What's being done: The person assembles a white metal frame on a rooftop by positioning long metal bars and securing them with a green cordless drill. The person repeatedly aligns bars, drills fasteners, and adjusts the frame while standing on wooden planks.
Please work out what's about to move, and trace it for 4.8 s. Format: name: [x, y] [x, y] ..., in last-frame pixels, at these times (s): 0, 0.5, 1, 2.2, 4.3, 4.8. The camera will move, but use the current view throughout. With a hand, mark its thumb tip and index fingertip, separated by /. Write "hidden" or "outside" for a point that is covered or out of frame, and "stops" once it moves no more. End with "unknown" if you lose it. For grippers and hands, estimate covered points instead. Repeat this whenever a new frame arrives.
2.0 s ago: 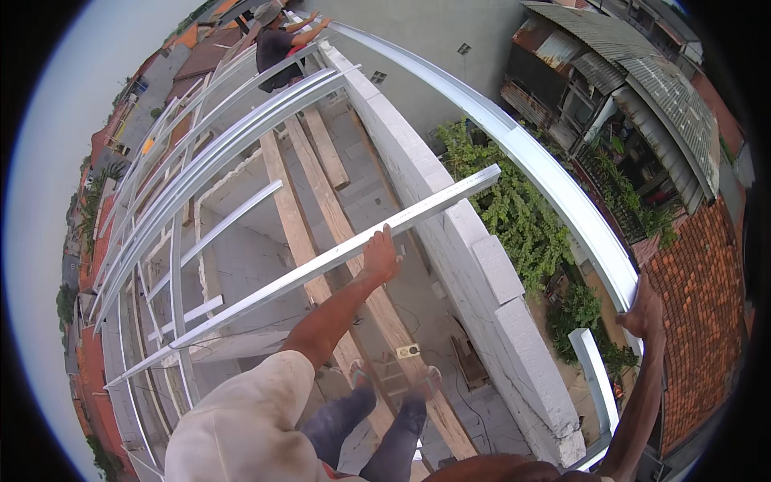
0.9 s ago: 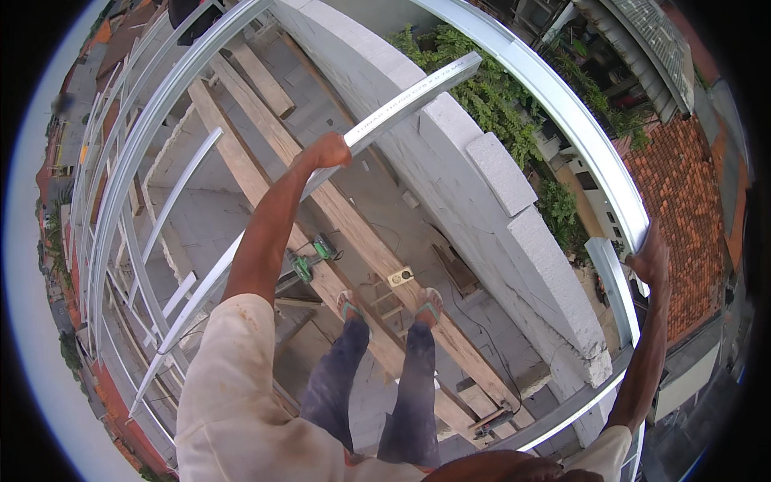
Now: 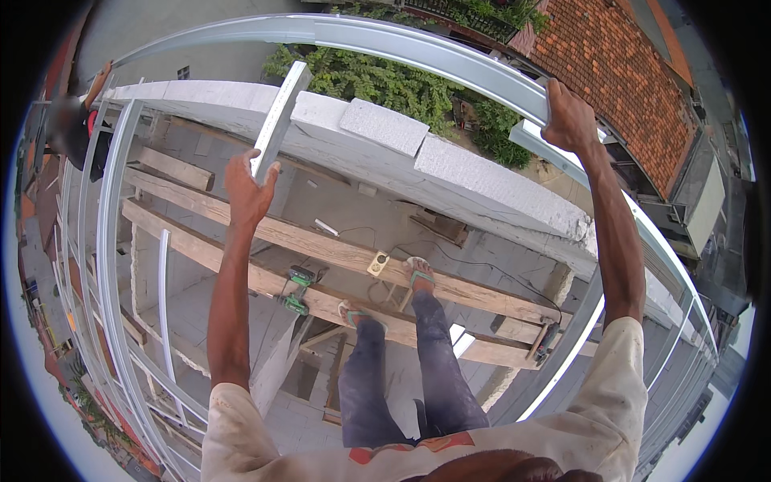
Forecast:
long white metal bar: [337, 33] [315, 40] [304, 67] stops
left hand: [277, 168]/[259, 150] [436, 44]/[436, 70] [463, 120]/[435, 97] [460, 123]/[454, 86] [512, 142]/[516, 123] [510, 138]/[516, 123]
right hand: [557, 120]/[552, 89] [547, 124]/[539, 97] [523, 157]/[537, 140] [543, 161]/[560, 143] [548, 172]/[547, 148] [548, 167]/[548, 148]

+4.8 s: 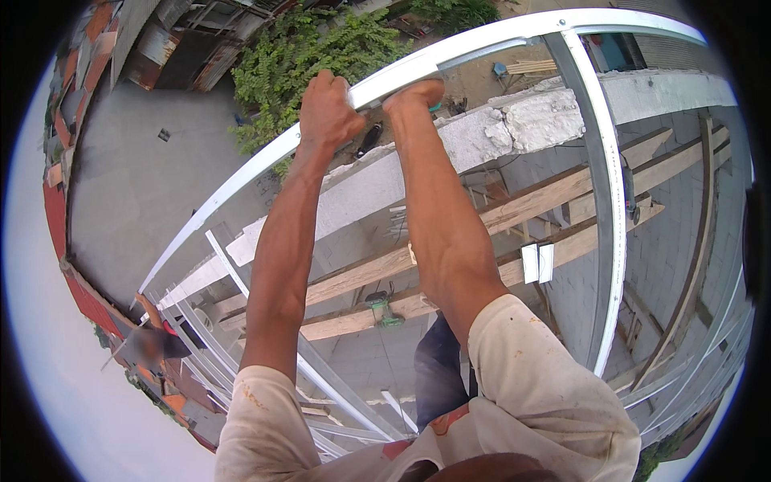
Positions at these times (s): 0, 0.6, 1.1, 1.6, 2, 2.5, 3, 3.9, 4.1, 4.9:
long white metal bar: [235, 183] [226, 189] [227, 191] [208, 213] stops
green cordless drill: [382, 310] [382, 310] [382, 310] [382, 310] [382, 310] [382, 310] [384, 313] [405, 321] [406, 337] [414, 401]
left hand: [358, 109]/[345, 93] [359, 107]/[348, 87] [352, 120]/[321, 96] [401, 331]/[403, 320] [425, 348]/[426, 345] [411, 327]/[410, 324] [451, 333]/[449, 327] [454, 339]/[454, 335] [423, 356]/[424, 351] [324, 382]/[323, 372]
right hand: [436, 69]/[419, 49] [430, 80]/[423, 75] [434, 90]/[441, 74] [421, 76]/[441, 62] [421, 53]/[443, 33] [349, 227]/[341, 197] [394, 311]/[385, 313] [415, 327]/[400, 320] [411, 345]/[400, 332] [403, 410]/[403, 386]

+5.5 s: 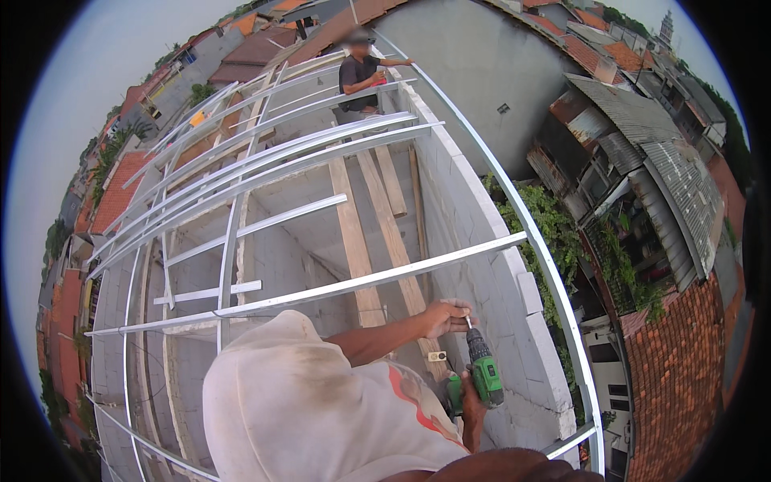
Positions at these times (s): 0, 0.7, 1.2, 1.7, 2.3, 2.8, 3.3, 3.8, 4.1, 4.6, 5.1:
long white metal bar: [530, 229] [530, 229] [530, 229] [530, 229] [530, 229] [531, 239] [528, 238] [535, 246] stops
green cordless drill: [477, 376] [488, 381] [487, 390] [474, 391] [490, 420] [497, 440] [496, 441] [495, 430] [502, 423] [527, 415] [608, 382]
left hand: [467, 310]/[470, 307] [489, 299]/[496, 296] [491, 303]/[498, 302] [491, 312]/[499, 310] [522, 336]/[530, 356] [564, 368]/[581, 349] [564, 351]/[580, 331] [438, 265]/[433, 246] [438, 268]/[438, 260] stops
right hand: [464, 374]/[467, 372] [478, 373]/[484, 367] [475, 379]/[485, 376] [467, 383]/[479, 378] [482, 407]/[490, 407] [493, 428]/[498, 428] [492, 431]/[494, 433] [488, 422]/[491, 422] [494, 415]/[500, 415] [524, 407]/[531, 409] [602, 383]/[619, 371]

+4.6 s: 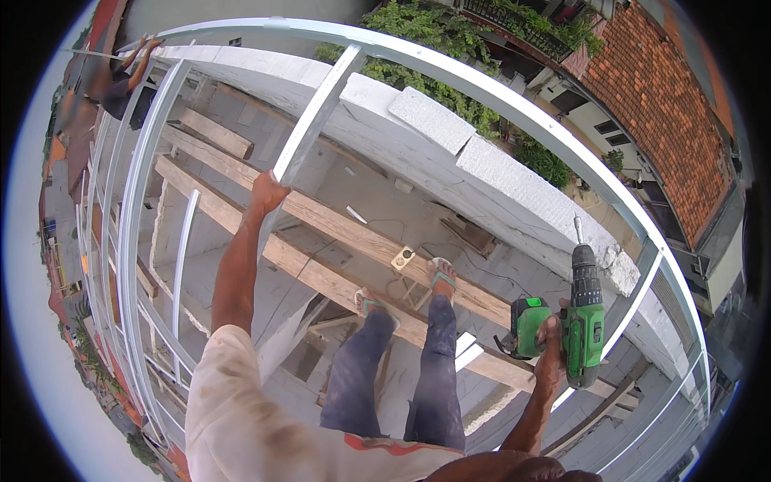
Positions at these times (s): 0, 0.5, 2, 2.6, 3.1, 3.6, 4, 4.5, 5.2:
green cordless drill: [566, 329] [659, 189] [617, 171] [619, 170] [603, 165] hidden hidden hidden hidden
left hand: [289, 188]/[278, 179] [293, 188]/[286, 179] [289, 194]/[279, 183] [293, 197]/[281, 185] [287, 193]/[287, 188] [309, 177]/[308, 172] [311, 178]/[309, 173] [308, 178]/[308, 173] [307, 184]/[306, 178]
right hand: [554, 318]/[568, 304] [648, 191]/[666, 165] [614, 173]/[620, 139] [616, 178]/[622, 142] [591, 151]/[598, 121] unknown

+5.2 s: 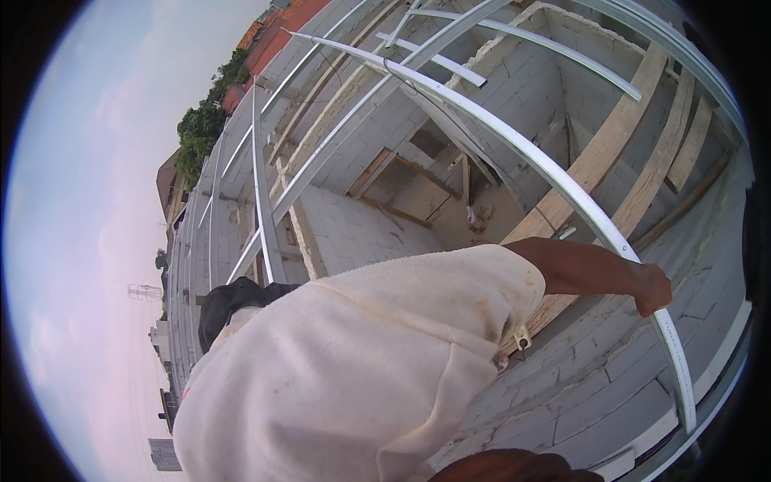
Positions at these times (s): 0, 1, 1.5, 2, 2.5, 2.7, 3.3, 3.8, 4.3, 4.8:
long white metal bar: [699, 424] [699, 424] [699, 424] [699, 424] hidden hidden outside outside outside outside
left hand: [641, 310]/[646, 306] [641, 312]/[646, 308] [640, 296]/[646, 295] [643, 323]/[676, 300] outside outside outside outside outside outside

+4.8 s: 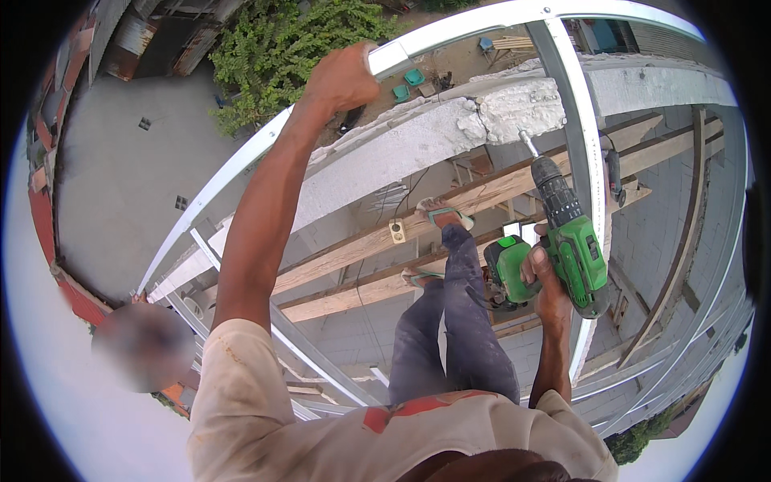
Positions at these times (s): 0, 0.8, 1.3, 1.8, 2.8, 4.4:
long white metal bar: [217, 187] [253, 141] [316, 45] [203, 198] [246, 117] hidden
green cordless drill: [554, 253] [497, 281] [495, 286] [621, 318] [498, 326] [564, 175]
left hand: [373, 83]/[370, 54] [369, 78]/[350, 46] [370, 77]/[351, 44] [343, 98]/[318, 66] [277, 130]/[264, 111] [255, 136]/[242, 121]
right hand: [533, 250]/[538, 231] [482, 276]/[491, 270] [476, 286]/[486, 280] [597, 315]/[620, 293] [500, 330]/[510, 306] [559, 179]/[574, 170]

